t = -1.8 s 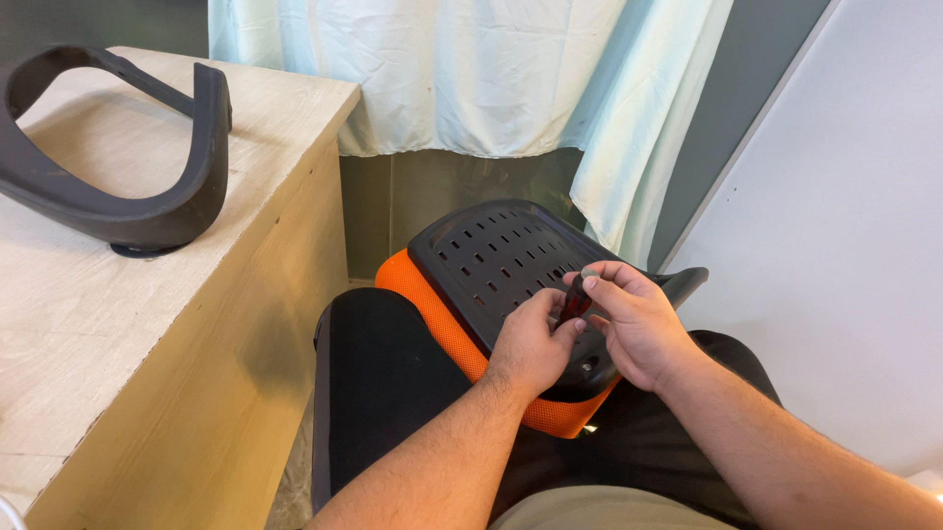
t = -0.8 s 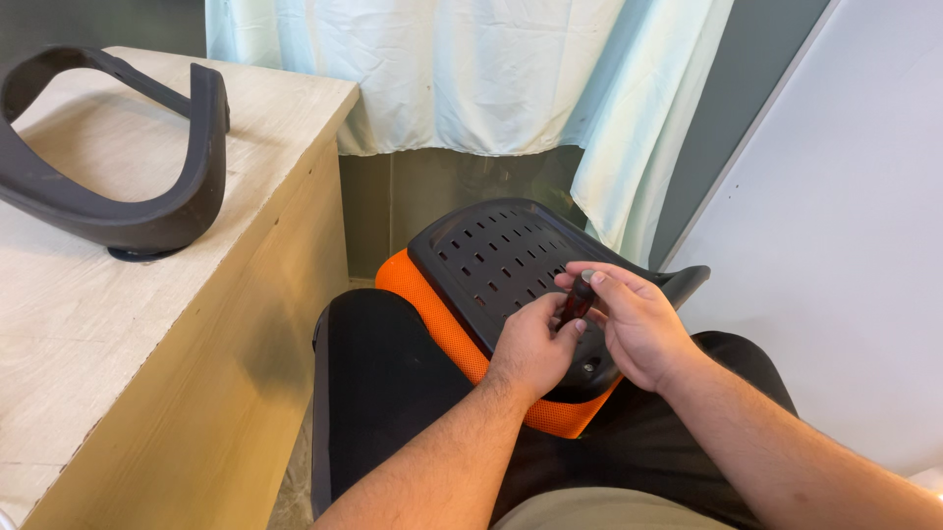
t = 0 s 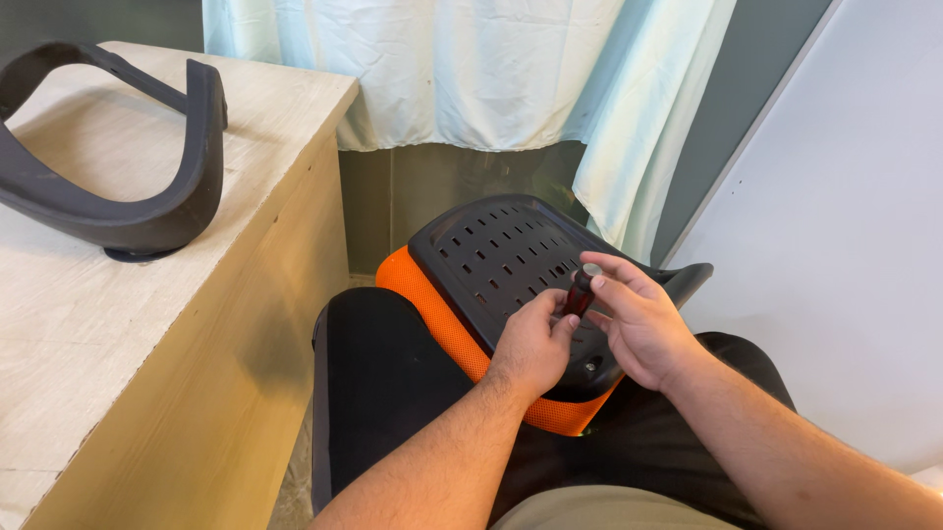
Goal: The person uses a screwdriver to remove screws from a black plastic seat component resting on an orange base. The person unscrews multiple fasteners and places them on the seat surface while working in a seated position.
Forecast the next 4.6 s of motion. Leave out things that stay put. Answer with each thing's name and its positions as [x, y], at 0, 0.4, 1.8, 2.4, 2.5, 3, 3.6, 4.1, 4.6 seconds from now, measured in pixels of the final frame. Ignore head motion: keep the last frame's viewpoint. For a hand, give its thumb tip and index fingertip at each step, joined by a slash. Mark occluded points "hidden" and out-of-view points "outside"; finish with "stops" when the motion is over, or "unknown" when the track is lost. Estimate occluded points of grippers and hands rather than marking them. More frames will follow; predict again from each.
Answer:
red and black screwdriver: [575, 306] [572, 307] [597, 305] [614, 298] [611, 296] [605, 294] [597, 295] [602, 294] [606, 294]
left hand: [575, 318]/[573, 305] [576, 320]/[576, 303] [603, 403]/[566, 346] [555, 353]/[555, 348] [542, 352]/[557, 352] [533, 352]/[562, 350] [538, 356]/[561, 352] [568, 354]/[565, 352] [547, 372]/[580, 346]
right hand: [600, 280]/[584, 262] [599, 281]/[580, 267] [598, 311]/[631, 245] [620, 295]/[652, 227] [616, 295]/[645, 226] [605, 297]/[627, 229] [600, 286]/[606, 233] [603, 282]/[610, 228] [608, 282]/[611, 228]

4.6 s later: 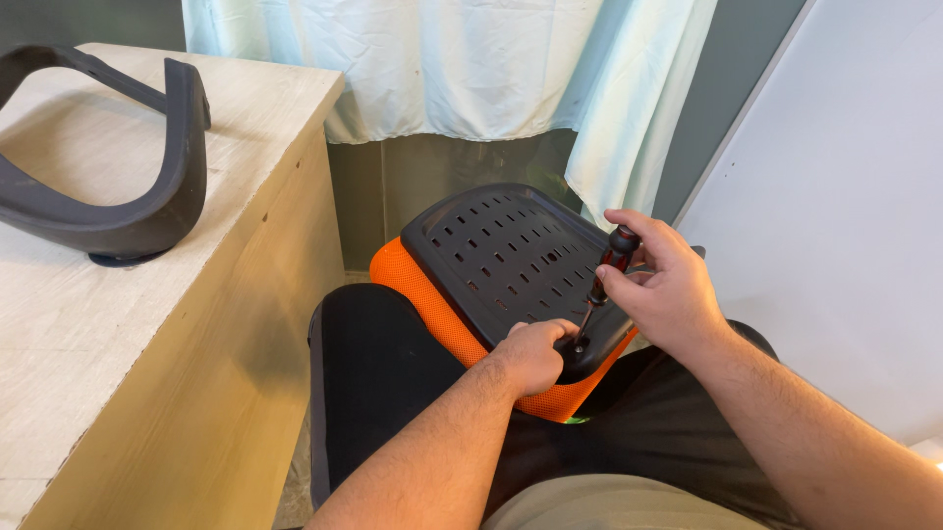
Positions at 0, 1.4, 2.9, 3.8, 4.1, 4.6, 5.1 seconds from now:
left hand: [545, 364]/[577, 336] [560, 347]/[564, 346] [578, 384]/[561, 343] [571, 389]/[554, 349] [572, 393]/[553, 353] [572, 392]/[557, 351] [581, 325]/[577, 317]
right hand: [603, 272]/[605, 217] [608, 269]/[611, 217] [608, 269]/[606, 213] [625, 238]/[618, 206] [625, 234]/[611, 218] [635, 233]/[609, 213] [627, 225]/[609, 208]

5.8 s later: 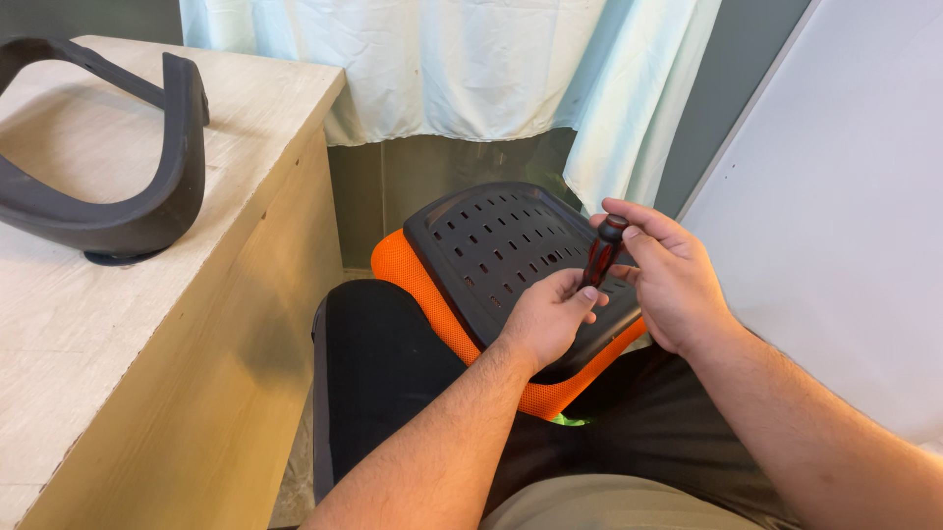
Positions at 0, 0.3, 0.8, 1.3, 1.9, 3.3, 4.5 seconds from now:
left hand: [600, 287]/[606, 283] [595, 289]/[599, 285] [587, 375]/[564, 335] [585, 378]/[553, 346] [587, 378]/[556, 348] [567, 352]/[563, 342] [604, 290]/[609, 286]
right hand: [632, 230]/[608, 210] [631, 236]/[615, 206] [615, 246]/[608, 215] [622, 237]/[613, 214] [641, 233]/[620, 210] [628, 225]/[612, 207] [625, 238]/[613, 210]

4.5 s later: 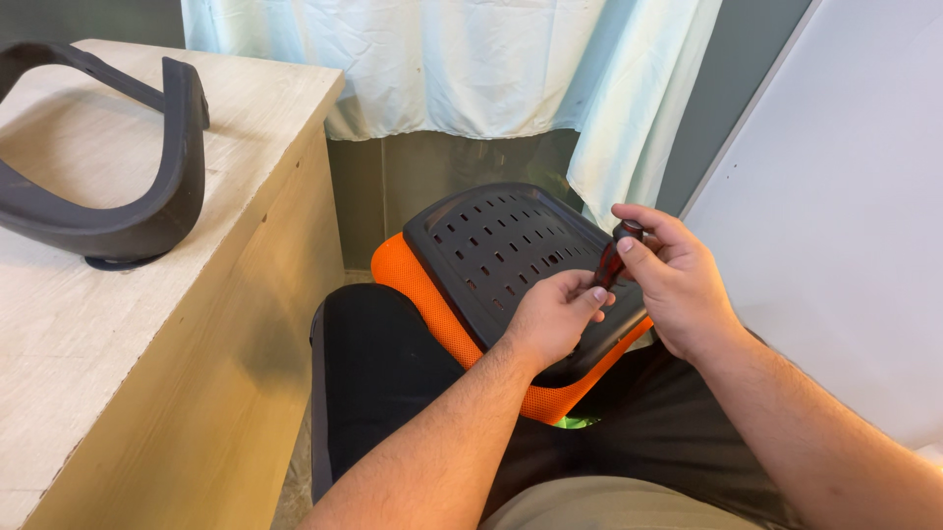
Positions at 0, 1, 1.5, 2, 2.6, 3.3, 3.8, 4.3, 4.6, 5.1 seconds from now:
left hand: [605, 291]/[609, 287] [610, 306]/[598, 297] [604, 302]/[608, 298] [612, 308]/[608, 297] [564, 360]/[570, 349] [563, 358]/[566, 349] [565, 363]/[557, 357] [569, 367]/[564, 360] [569, 368]/[564, 361] [567, 361]/[571, 350]
right hand: [626, 239]/[613, 211] [637, 235]/[631, 210] [652, 241]/[632, 217] [639, 233]/[628, 212] [630, 244]/[615, 215] [642, 240]/[617, 220] [628, 234]/[617, 213] [653, 239]/[626, 222] [649, 239]/[630, 216] [636, 234]/[624, 214]

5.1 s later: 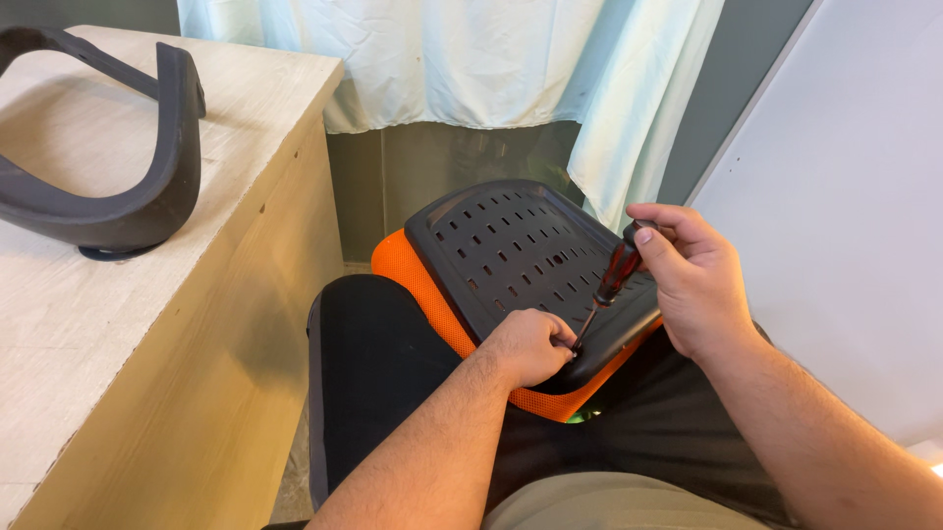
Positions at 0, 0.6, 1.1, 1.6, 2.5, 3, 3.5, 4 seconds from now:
right hand: [642, 228]/[630, 208] [652, 230]/[630, 213] [641, 226]/[631, 206] [650, 229]/[628, 210] [654, 228]/[641, 200] [658, 230]/[639, 208] [650, 225]/[637, 210] [662, 222]/[647, 204]

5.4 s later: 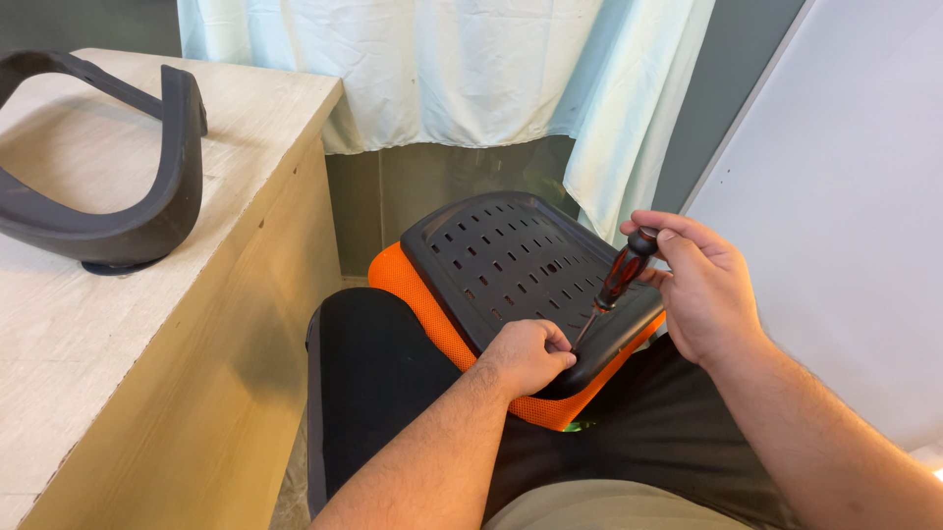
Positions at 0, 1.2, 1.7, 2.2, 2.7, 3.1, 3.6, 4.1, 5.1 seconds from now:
red and black screwdriver: [611, 290] [610, 290] [609, 288] [610, 286] [607, 285] [608, 282] [593, 309] [588, 308] [584, 311]
small metal screw: hidden [572, 359] [572, 358] [571, 354] [570, 349] [539, 346] hidden hidden hidden
left hand: [570, 360]/[564, 352] [570, 358]/[572, 350] [569, 359]/[572, 351] [574, 361]/[573, 347] [576, 356]/[575, 346] [541, 350]/[534, 343] [520, 343]/[523, 324] [516, 344]/[515, 341] [533, 349]/[535, 335]
right hand: [666, 235]/[641, 222] [639, 234]/[625, 218] [654, 234]/[634, 209] [653, 238]/[633, 213] [628, 250]/[621, 212] [639, 249]/[645, 212] [616, 290]/[620, 271] stops

